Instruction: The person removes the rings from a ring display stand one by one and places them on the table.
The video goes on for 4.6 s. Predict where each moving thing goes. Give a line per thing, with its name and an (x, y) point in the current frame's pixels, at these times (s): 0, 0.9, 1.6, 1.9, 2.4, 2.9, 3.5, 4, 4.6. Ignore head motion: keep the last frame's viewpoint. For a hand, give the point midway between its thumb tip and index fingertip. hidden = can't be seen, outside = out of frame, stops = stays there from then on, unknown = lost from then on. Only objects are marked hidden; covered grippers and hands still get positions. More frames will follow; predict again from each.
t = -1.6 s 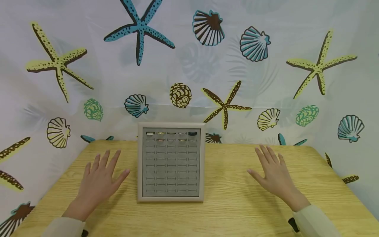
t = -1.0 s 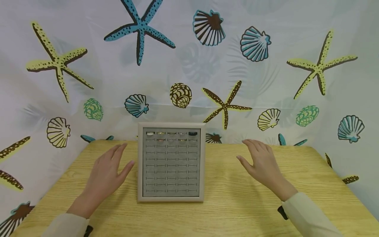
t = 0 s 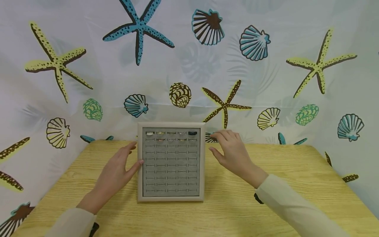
thin silver ring: (192, 140) (192, 140) (192, 140) (192, 140) (192, 140) (193, 141) (214, 146) (221, 163) (225, 179)
right hand: (198, 140) (184, 139) (182, 138) (182, 138) (182, 138) (184, 139) (202, 144) (209, 160) (212, 173)

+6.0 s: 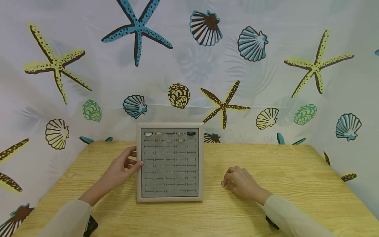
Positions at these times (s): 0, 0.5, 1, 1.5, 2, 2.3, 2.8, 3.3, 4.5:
right hand: (212, 179) (208, 169) (203, 156) (196, 144) (189, 135) (185, 133) stops

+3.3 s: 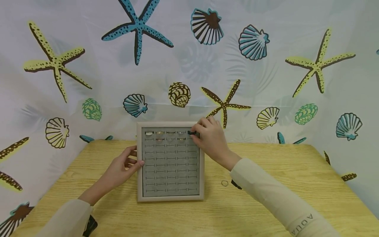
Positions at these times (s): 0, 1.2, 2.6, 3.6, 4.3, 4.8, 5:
thick black ring: (192, 133) (193, 133) (218, 149) (232, 177) stops
right hand: (182, 132) (183, 132) (206, 148) (219, 172) (220, 176) (218, 172) (218, 167)

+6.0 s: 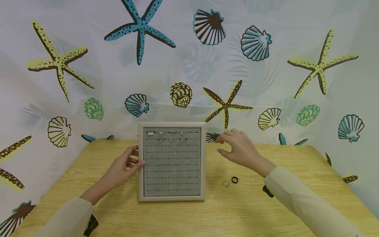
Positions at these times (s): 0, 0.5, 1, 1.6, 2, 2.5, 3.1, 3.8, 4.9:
thin gold ring: (183, 140) (183, 140) (183, 140) (183, 140) (183, 139) (182, 140) (182, 136) (209, 143) (237, 183)
right hand: (204, 145) (191, 140) (177, 139) (174, 138) (174, 137) (174, 139) (175, 135) (198, 142) (223, 179)

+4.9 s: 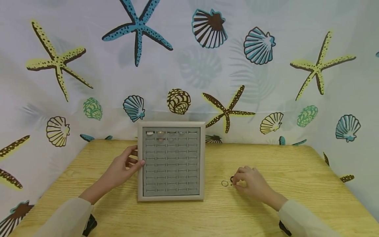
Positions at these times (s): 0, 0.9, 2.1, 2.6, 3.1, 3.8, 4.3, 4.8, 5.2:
thin gold ring: (233, 184) (234, 191) (234, 197) stops
silver ring with pale stone: (182, 132) (182, 132) (182, 132) (182, 132) (182, 132) (183, 131) (182, 131) (183, 134) (193, 141)
right hand: (219, 179) (220, 186) (200, 150) (189, 139) (178, 134) (174, 130) (175, 130) (175, 133) (182, 139)

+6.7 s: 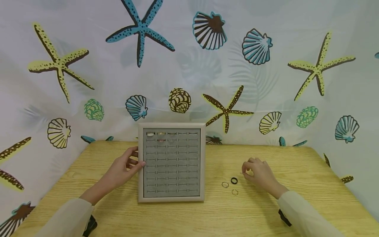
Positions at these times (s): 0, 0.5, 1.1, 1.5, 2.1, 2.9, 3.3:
right hand: (228, 168) (229, 173) (229, 173) (223, 164) (205, 146) (177, 140) (167, 140)

